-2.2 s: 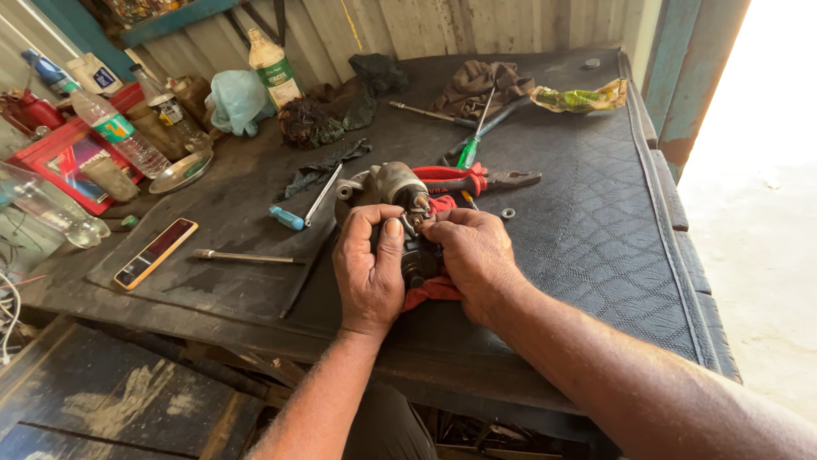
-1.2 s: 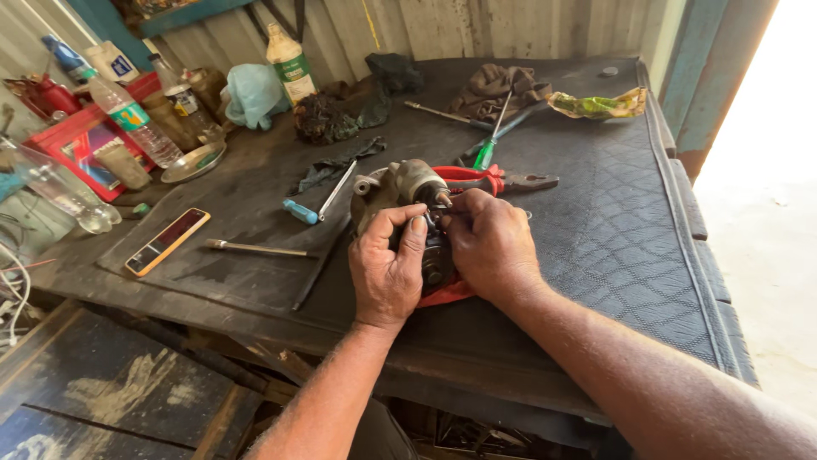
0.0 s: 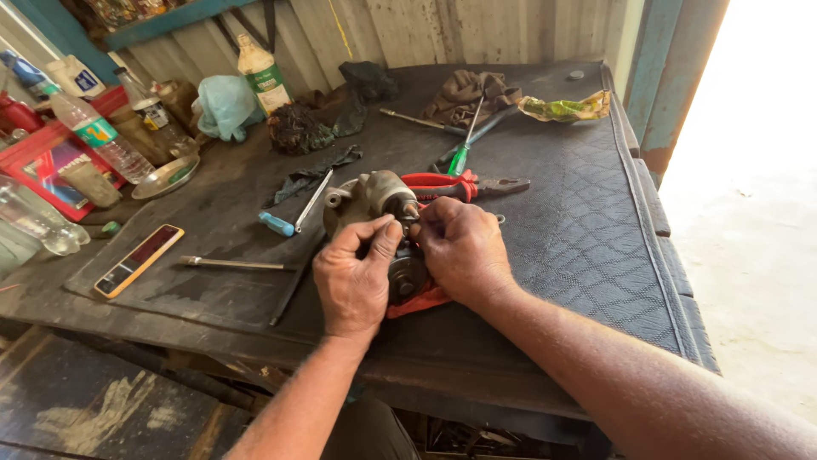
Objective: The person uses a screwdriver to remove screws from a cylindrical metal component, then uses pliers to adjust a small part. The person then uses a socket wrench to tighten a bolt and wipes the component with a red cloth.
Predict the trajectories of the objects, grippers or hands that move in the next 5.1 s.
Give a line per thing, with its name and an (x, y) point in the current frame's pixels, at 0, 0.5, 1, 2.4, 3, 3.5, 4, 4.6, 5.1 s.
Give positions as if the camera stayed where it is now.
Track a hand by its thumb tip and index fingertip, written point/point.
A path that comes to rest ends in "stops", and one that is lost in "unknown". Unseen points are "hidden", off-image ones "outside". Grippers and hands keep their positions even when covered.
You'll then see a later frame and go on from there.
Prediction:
small metal nut: (500, 218) (500, 218) hidden hidden (417, 218) (424, 218) (422, 218) (418, 217) hidden
left hand: (396, 223)/(392, 216) (367, 225)/(372, 219) (387, 234)/(397, 227) (381, 157)/(388, 172) (392, 155)/(394, 167) (395, 156)/(396, 168) (391, 156)/(395, 167) (392, 157)/(393, 169) (382, 146)/(379, 157)
right hand: (414, 225)/(424, 220) (412, 230)/(419, 222) (423, 234)/(432, 231) (512, 223)/(527, 216) (432, 217)/(442, 223) (447, 219)/(441, 221) (436, 225)/(441, 228) (434, 223)/(444, 226) (430, 196)/(434, 202)

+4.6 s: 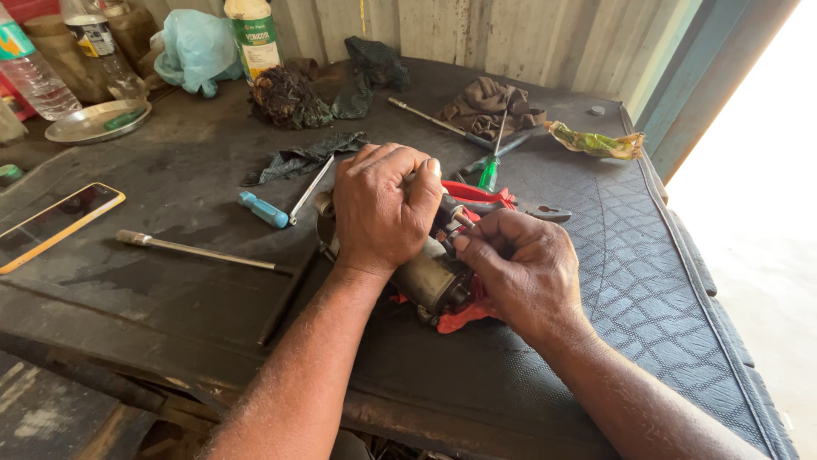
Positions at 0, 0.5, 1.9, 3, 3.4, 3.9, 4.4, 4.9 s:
cylindrical metal starter motor: (416, 253) (414, 233) (409, 236) (413, 233) (416, 234) (413, 236) (414, 233) (418, 230)
left hand: (434, 160)/(427, 174) (421, 145)/(412, 157) (424, 150)/(411, 160) (423, 148)/(410, 162) (422, 149)/(409, 161) (422, 149)/(409, 163) (422, 149)/(410, 162) (429, 149)/(416, 158)
right hand: (459, 242)/(468, 247) (458, 211)/(460, 218) (459, 216)/(455, 223) (455, 222)/(455, 220) (456, 224)/(455, 220) (463, 227)/(460, 216) (466, 226)/(456, 222) (534, 188)/(530, 181)

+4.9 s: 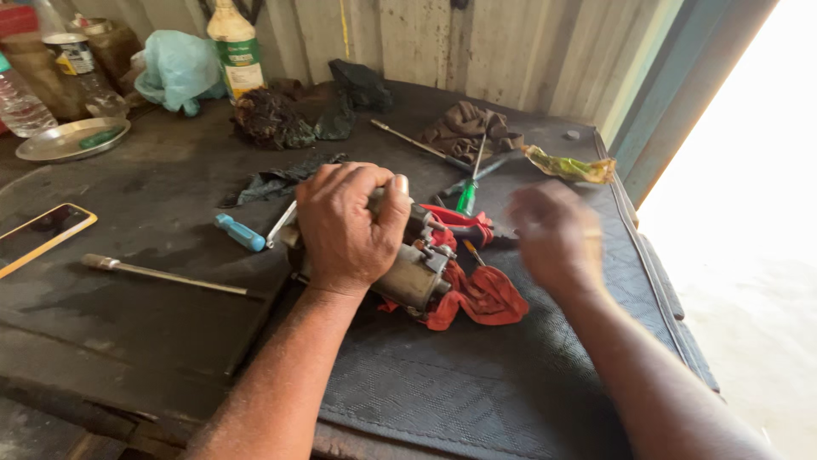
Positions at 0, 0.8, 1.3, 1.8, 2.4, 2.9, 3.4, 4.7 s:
cylindrical metal starter motor: (393, 256) (366, 264) (378, 263) (395, 255) (369, 243) (368, 244) (370, 243) (372, 238)
T-handle socket wrench: (192, 281) (192, 281) (192, 281) (192, 281) (192, 281) (200, 273) (129, 190) (609, 297)
left hand: (404, 178)/(391, 185) (415, 175)/(403, 184) (414, 175)/(401, 181) (406, 180)/(390, 184) (256, 239)/(258, 211) (201, 282)/(198, 275) (130, 187)/(115, 169) (638, 317)/(624, 295)
right hand: (509, 213)/(506, 205) (469, 238)/(488, 215) (482, 228)/(480, 205) (442, 237)/(440, 217) (432, 235)/(417, 214) (434, 237)/(417, 215) (441, 229)/(423, 205) (711, 332)/(712, 332)

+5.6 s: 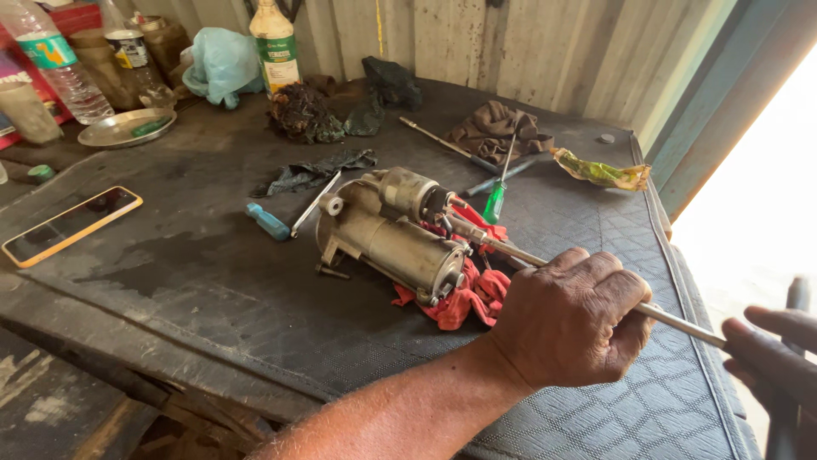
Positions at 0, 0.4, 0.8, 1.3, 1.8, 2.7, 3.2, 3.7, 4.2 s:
cylindrical metal starter motor: (392, 235) (392, 235) (392, 235) (411, 238) (391, 237) (390, 245) (384, 238) (374, 229) (381, 234)
T-handle socket wrench: (632, 303) (640, 298) (661, 321) (639, 314) (633, 280) (604, 330) (595, 294) (581, 271) (612, 259)
left hand: (642, 312)/(628, 304) (644, 312)/(626, 301) (589, 260)/(589, 243) (478, 190)/(455, 198) (446, 143)/(427, 170) (449, 165)/(429, 189) (435, 134)/(404, 180) (420, 130)/(399, 170) (435, 140)/(412, 163)
right hand: (738, 355)/(762, 327) (773, 334)/(771, 319) (762, 357)/(757, 331) (749, 366)/(774, 332) (747, 346)/(780, 297) (717, 412)/(730, 335) (693, 364)/(725, 306) (723, 286)/(698, 275) (741, 285)/(746, 268)

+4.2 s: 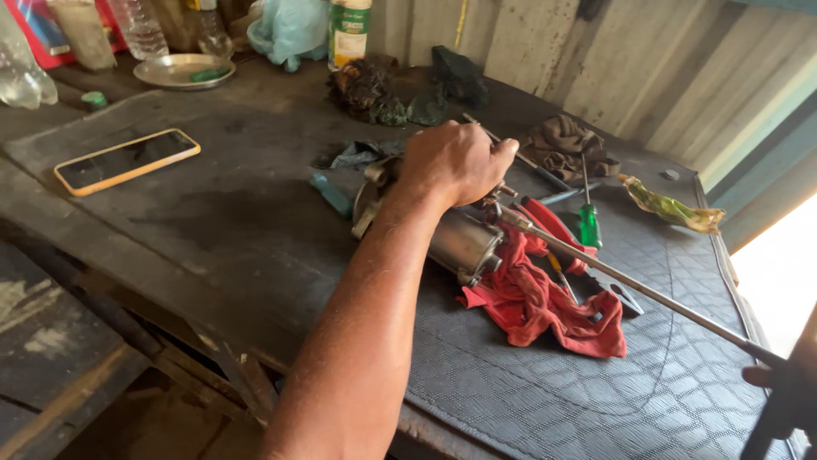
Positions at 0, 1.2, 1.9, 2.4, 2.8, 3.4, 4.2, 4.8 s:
cylindrical metal starter motor: (444, 227) (457, 221) stops
T-handle socket wrench: (651, 294) (708, 294) (705, 292) (677, 303) (653, 282) (611, 291) (666, 281) (661, 280)
left hand: (514, 142)/(479, 161) (514, 139)/(492, 157) (513, 141)/(492, 159) (511, 127)/(482, 147) (502, 121)/(476, 142) (507, 131)/(483, 152) (504, 141)/(481, 157) (502, 142)/(479, 159)
right hand: (781, 342)/(785, 326) outside/(805, 340) outside outside (750, 380)/(785, 328) (665, 357)/(677, 340) (787, 345)/(787, 343) (771, 338)/(773, 336)

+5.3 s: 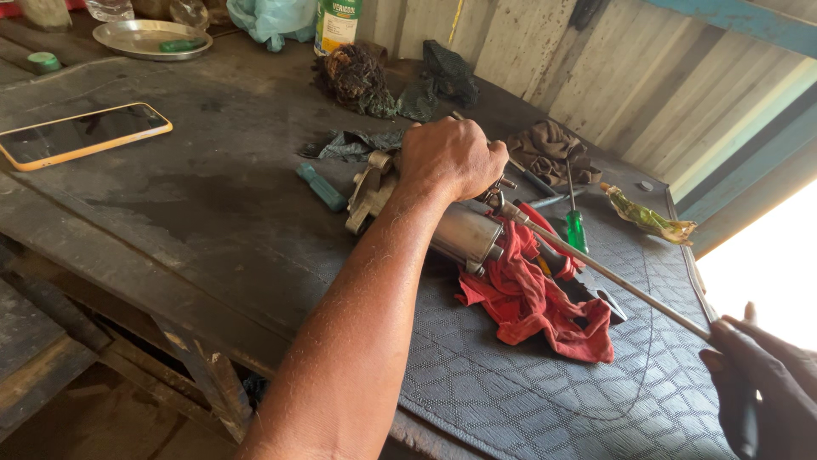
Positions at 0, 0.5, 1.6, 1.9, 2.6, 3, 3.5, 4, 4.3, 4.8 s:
T-handle socket wrench: (628, 289) (643, 279) (649, 282) (638, 291) (631, 290) (636, 292) (624, 298) (626, 290) (645, 289) (645, 288)
right hand: (700, 348)/(724, 328) (759, 323)/(739, 325) (724, 332)/(705, 321) (773, 333)/(798, 315) (746, 350)/(744, 330) (772, 344)/(769, 340) (691, 396)/(741, 346) (761, 339)/(728, 338) (732, 371)/(768, 327) (780, 319)/(736, 329)

